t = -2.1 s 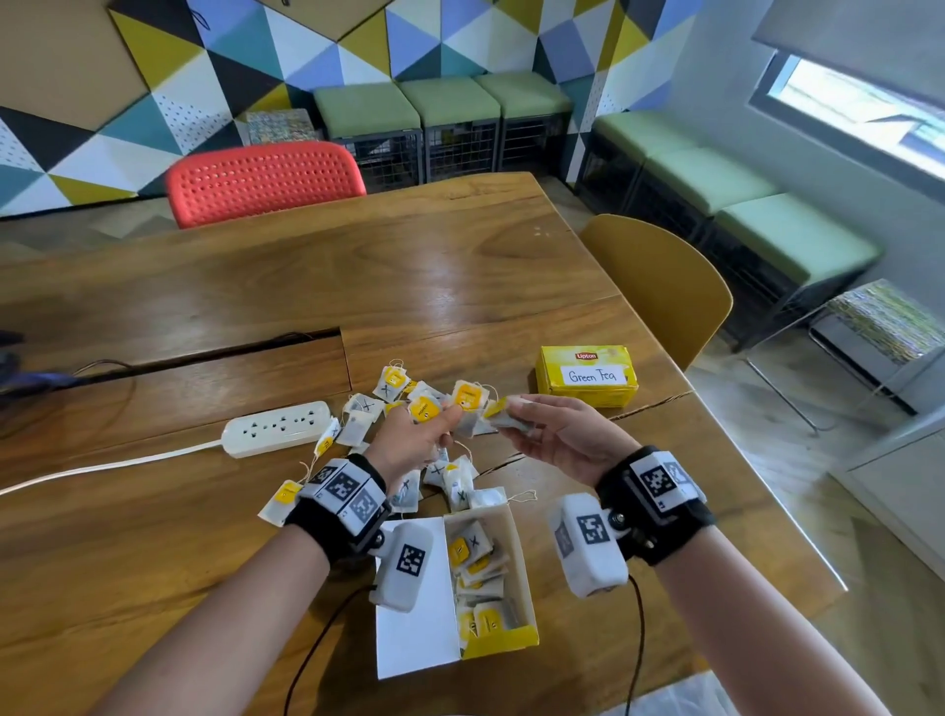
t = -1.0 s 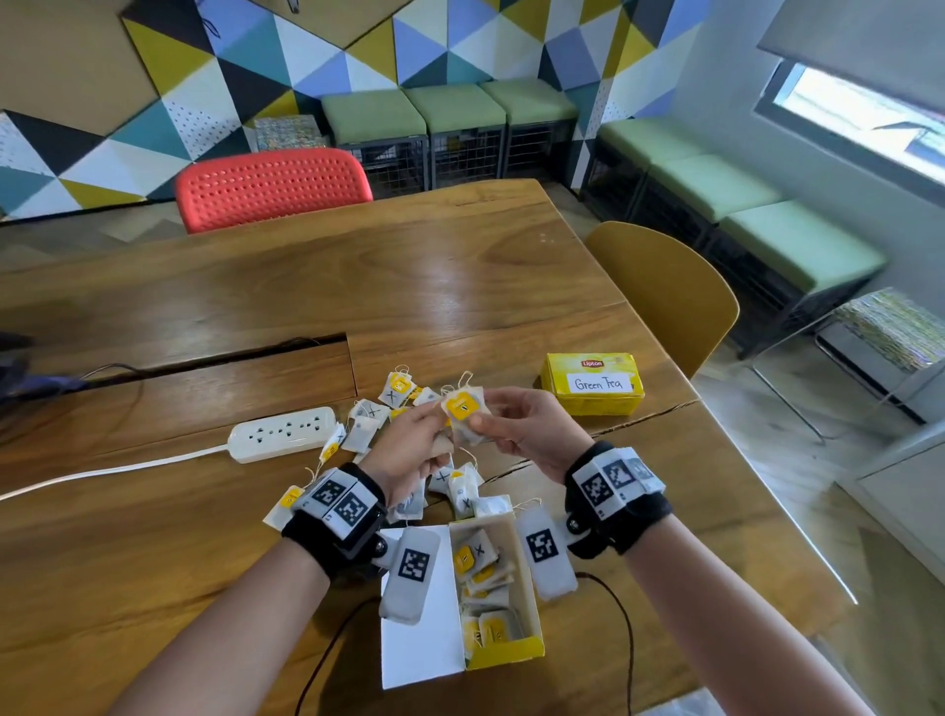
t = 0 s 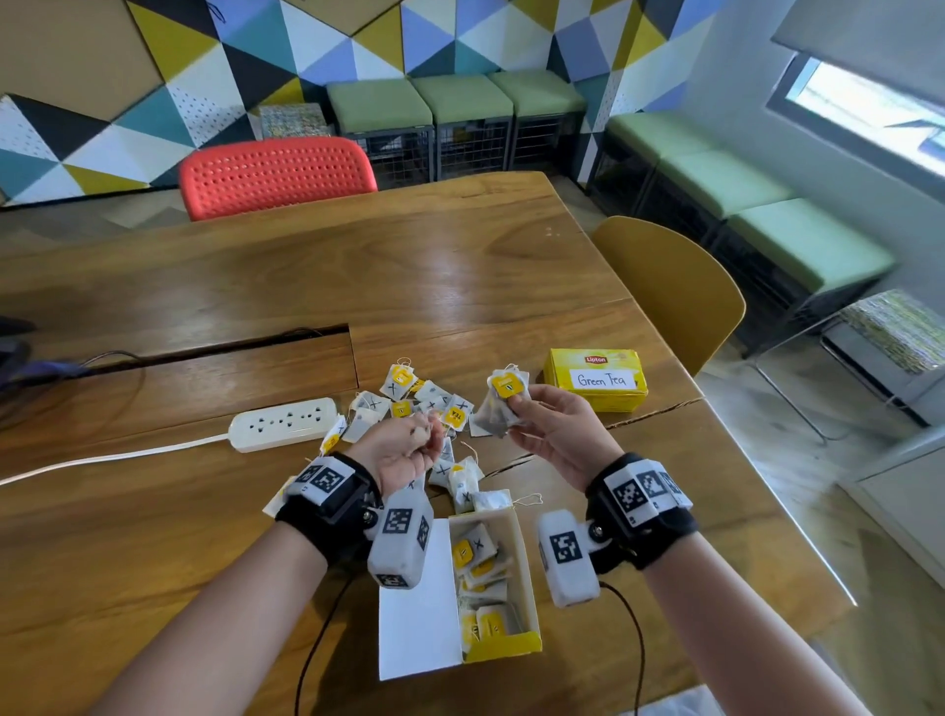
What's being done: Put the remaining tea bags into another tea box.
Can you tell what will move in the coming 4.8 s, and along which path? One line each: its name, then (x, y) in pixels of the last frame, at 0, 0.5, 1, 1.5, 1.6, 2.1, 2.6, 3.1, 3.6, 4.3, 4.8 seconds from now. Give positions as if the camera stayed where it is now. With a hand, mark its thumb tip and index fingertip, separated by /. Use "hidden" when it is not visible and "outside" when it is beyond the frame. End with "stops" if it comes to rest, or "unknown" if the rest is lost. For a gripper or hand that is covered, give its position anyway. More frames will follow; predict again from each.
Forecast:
open yellow tea box with white lid: (472, 590) (472, 590) (472, 590) (472, 590) (472, 590) (472, 590) (472, 590) (439, 594) (438, 595) (450, 594) (454, 594)
small bunch of yellow-tagged tea bags: (502, 399) (441, 441) (443, 439) (468, 434) (470, 432) (468, 439) (482, 488) (466, 538) hidden hidden hidden
left hand: (425, 422)/(440, 419) (417, 374)/(461, 388) (441, 398)/(443, 377) (441, 424)/(453, 407) (441, 424)/(452, 413) (460, 420)/(468, 417) (463, 470)/(459, 448) (416, 540)/(417, 525) (410, 548)/(414, 531) stops
right hand: (511, 398)/(512, 399) (448, 434)/(452, 438) (440, 437)/(439, 454) (477, 428)/(485, 427) (481, 425)/(490, 423) (462, 429)/(484, 429) (484, 477)/(492, 476) (464, 522)/(464, 539) (480, 524)/(484, 506) (504, 546)/(502, 558) (492, 511)/(487, 522)

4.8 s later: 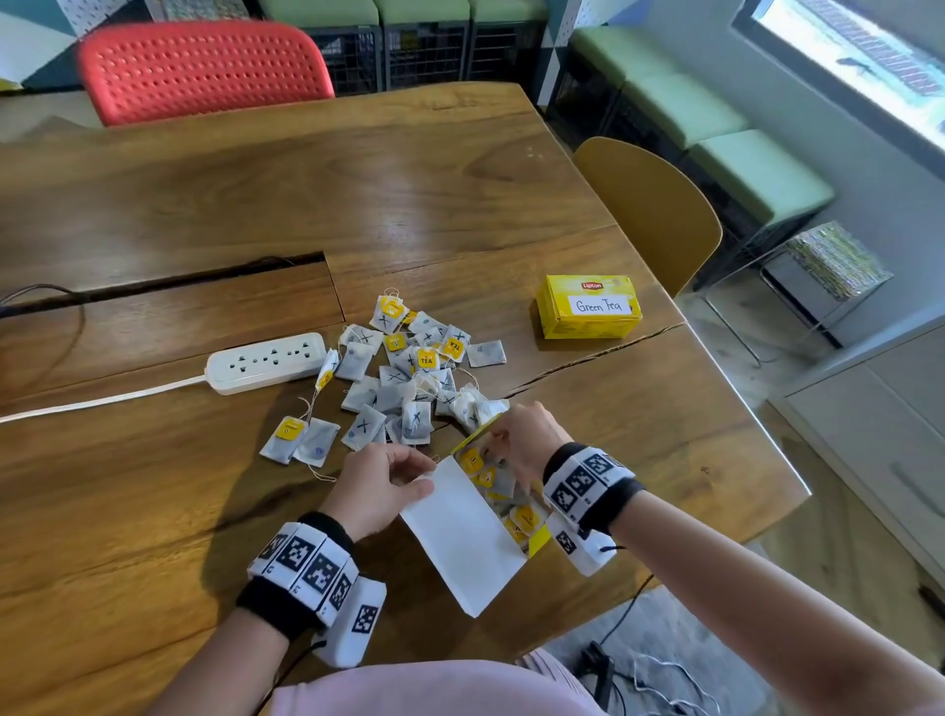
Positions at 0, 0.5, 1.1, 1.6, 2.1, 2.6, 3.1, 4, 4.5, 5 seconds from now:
open yellow tea box with white lid: (481, 515) (481, 517) (476, 519) (479, 514) (489, 490) stops
X-marked tea bag with yellow tag: (453, 345) (453, 345) (453, 345) (453, 345) (453, 345) (453, 341) (482, 309) (479, 300) (529, 276) (530, 282)
white tea bag with yellow tag: (486, 354) (486, 354) (486, 354) (486, 354) (486, 354) (486, 354) (486, 354) (486, 354) (497, 346) (497, 331)
left hand: (433, 482)/(435, 466) (437, 484)/(438, 465) (432, 481)/(434, 465) (430, 484)/(432, 465) (367, 469)/(375, 465) (328, 567)/(320, 538) (332, 566)/(310, 538) (394, 371)/(397, 350) (507, 329)/(492, 311) (503, 319)/(493, 326)
right hand: (506, 437)/(500, 448) (505, 487)/(511, 468) (503, 450)/(496, 462) (508, 458)/(502, 456) (515, 391)/(513, 387) (456, 351)/(452, 331) (486, 320)/(495, 314) (488, 299)/(479, 309) (538, 279)/(540, 292) (537, 288)/(539, 294)

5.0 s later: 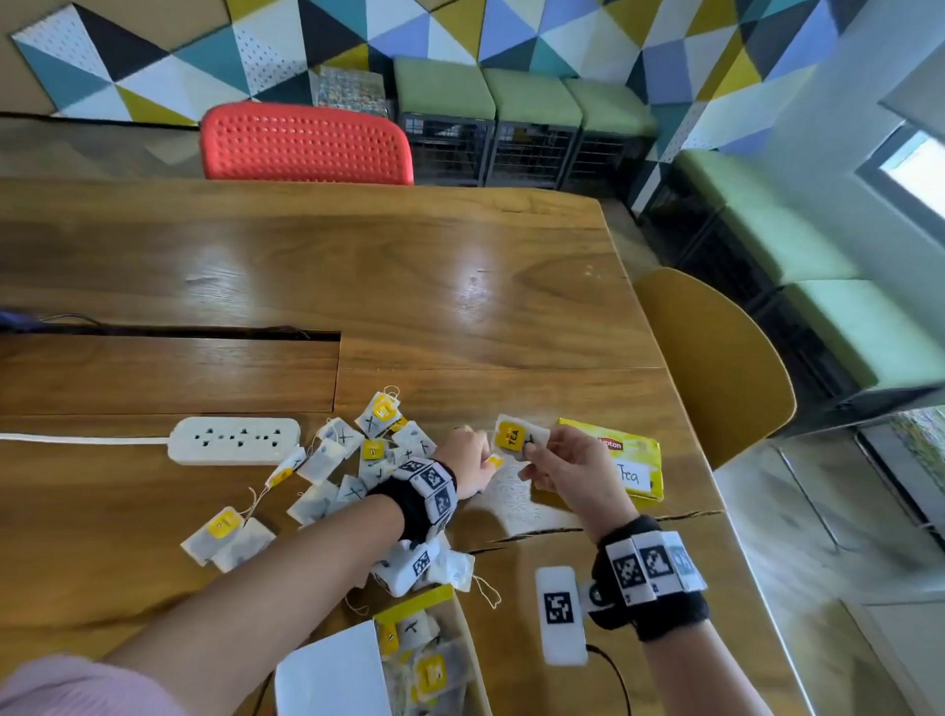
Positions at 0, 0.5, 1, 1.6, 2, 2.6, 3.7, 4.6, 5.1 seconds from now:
X-marked tea bag with yellow tag: (520, 437) (444, 412) (308, 472) (347, 512) (351, 490) (328, 499) (284, 479) (315, 470) (317, 456)
white tea bag with yellow tag: (492, 462) (445, 408) hidden hidden hidden hidden hidden hidden hidden
white tea bag with yellow tag: hidden hidden (427, 549) (389, 470) (405, 499) (377, 497) hidden hidden hidden
X-marked tea bag with yellow tag: (380, 413) (380, 413) (380, 413) (380, 413) hidden hidden (374, 413) (329, 433) (300, 431)
left hand: (494, 458)/(481, 462) (457, 404)/(468, 418) (313, 456)/(306, 438) (372, 466)/(387, 479) (374, 431)/(405, 457) (354, 435)/(381, 467) (304, 440)/(318, 450) (325, 412)/(349, 446) (326, 427)/(330, 402)
right hand: (528, 445)/(530, 451) (457, 438)/(456, 444) (426, 581)/(419, 530) (422, 500)/(427, 484) (432, 500)/(414, 503) (400, 489)/(392, 487) (380, 418)/(394, 402) (355, 431)/(364, 414) (348, 445)/(348, 445)

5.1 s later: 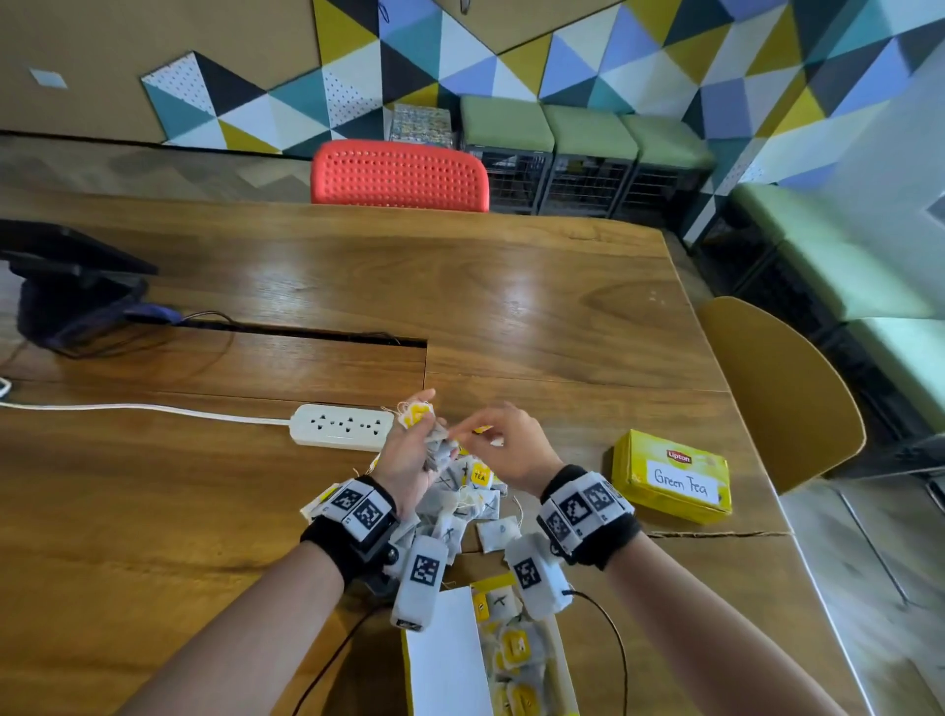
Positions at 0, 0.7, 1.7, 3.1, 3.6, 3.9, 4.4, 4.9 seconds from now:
open yellow tea box with white lid: (493, 652) (493, 652) (479, 661) (472, 669) (465, 677) (469, 679) (469, 683) (469, 689)
X-marked tea bag with yellow tag: (431, 440) (489, 502) hidden hidden hidden hidden hidden hidden
left hand: (435, 417)/(440, 396) (483, 481)/(491, 453) (455, 612)/(469, 581) (451, 615)/(468, 583) (454, 624)/(469, 588) (449, 625)/(464, 590) (452, 627)/(467, 590) (449, 633)/(464, 591)
right hand: (458, 432)/(455, 433) (490, 484)/(471, 500) (528, 620)/(520, 606) (522, 659)/(515, 666) (488, 693)/(506, 641) outside/(513, 708) (511, 655)/(507, 657) (511, 624)/(512, 627)

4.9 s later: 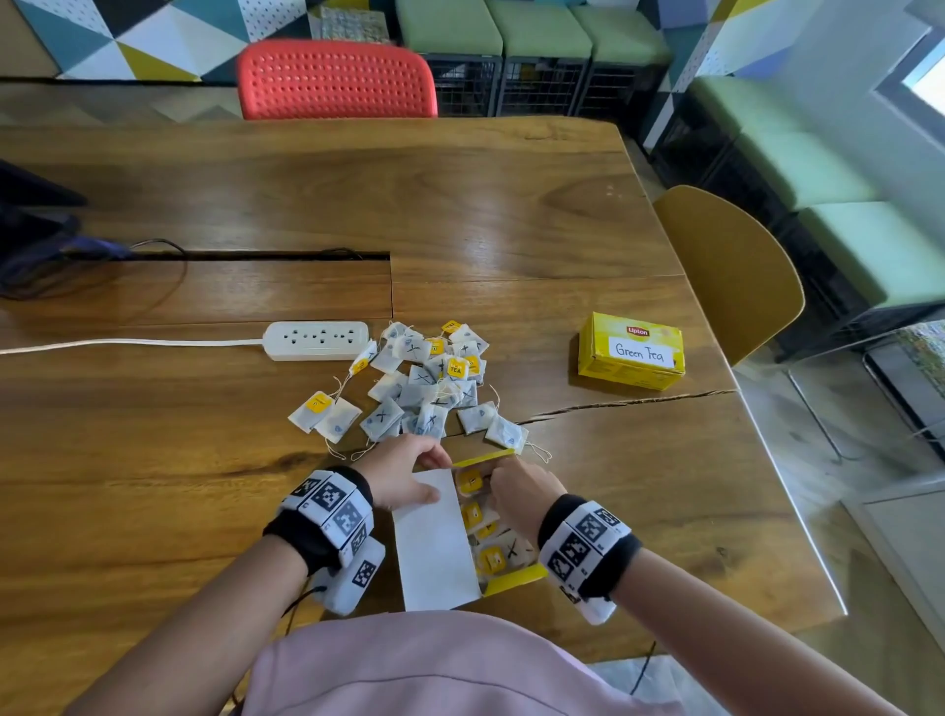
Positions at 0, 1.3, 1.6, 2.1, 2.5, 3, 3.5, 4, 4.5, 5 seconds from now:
stack of yellow-tagged tea bags: hidden (475, 428) (473, 414) (406, 426) (404, 419) (381, 388) (385, 392) (371, 407) (384, 366) (435, 343)
white tea bag with yellow tag: hidden hidden hidden hidden hidden (428, 410) (394, 389) hidden hidden hidden
X-marked tea bags with yellow tags: hidden hidden hidden hidden hidden hidden hidden (456, 352) (468, 339) (446, 329)
left hand: (441, 494)/(451, 461) (334, 507)/(338, 489) (340, 485)/(346, 474) (380, 386)/(413, 409) (404, 406)/(405, 396) (385, 386)/(389, 368) (399, 373)/(409, 377) (366, 381)/(370, 379) (394, 345)/(403, 346) (441, 290)/(469, 335)
right hand: (496, 484)/(498, 488) (493, 431)/(486, 413) (482, 415)/(484, 403) (408, 415)/(404, 417) (409, 423)/(391, 427) (426, 417)/(440, 389) (398, 398)/(410, 388) (445, 375)/(471, 346) (468, 341)/(472, 342) (451, 331)/(463, 320)

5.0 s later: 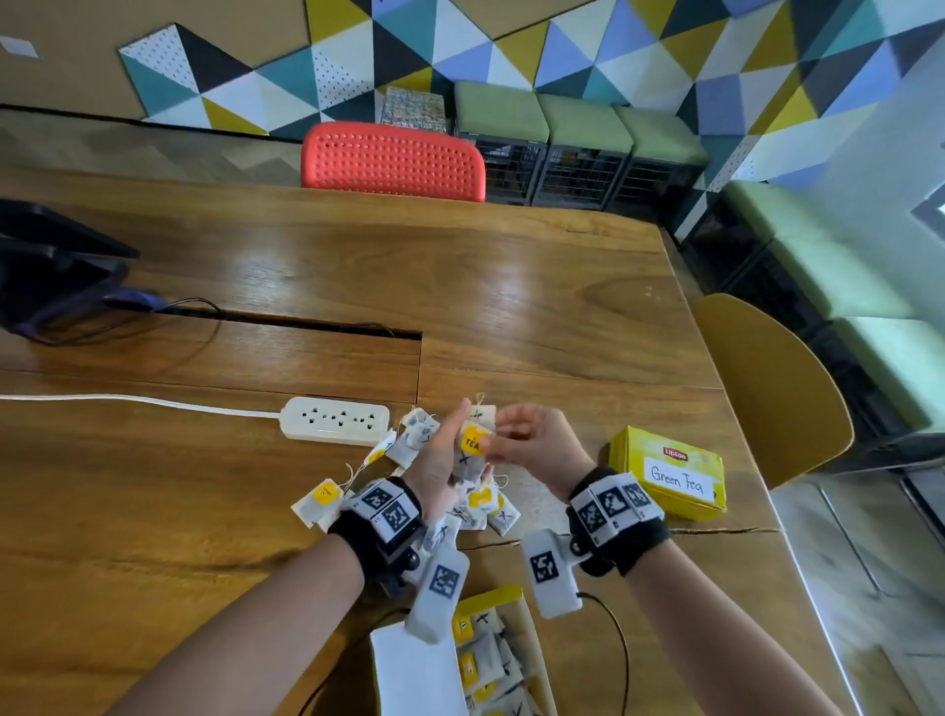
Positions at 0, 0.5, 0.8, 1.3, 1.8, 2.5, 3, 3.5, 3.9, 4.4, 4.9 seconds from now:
stack of yellow-tagged tea bags: (461, 455) (448, 456) (446, 450) (440, 440) (435, 425) (422, 428) (439, 450) (429, 452) (426, 458) (448, 450) (478, 477)
X-marked tea bags with yellow tags: (474, 440) (451, 447) (450, 442) (457, 443) (468, 410) (472, 407) (439, 447) (427, 446) (430, 409) (447, 444) hidden
left hand: (475, 400)/(498, 449) (443, 396)/(478, 423) (439, 401)/(477, 431) (451, 416)/(472, 422) (467, 419)/(467, 420) (401, 397)/(422, 400) (423, 387)/(448, 405) (404, 406)/(415, 402) (389, 398)/(449, 416) (449, 418)/(438, 402) (469, 470)/(480, 448)
right hand: (480, 444)/(493, 431) (459, 440)/(469, 423) (435, 459)/(466, 438) (436, 452)/(461, 439) (466, 427)/(469, 427) (480, 407)/(477, 411) (437, 441)/(461, 434) (431, 460)/(465, 455) (440, 426)/(453, 426) (462, 450)/(438, 458) (479, 476)/(471, 468)

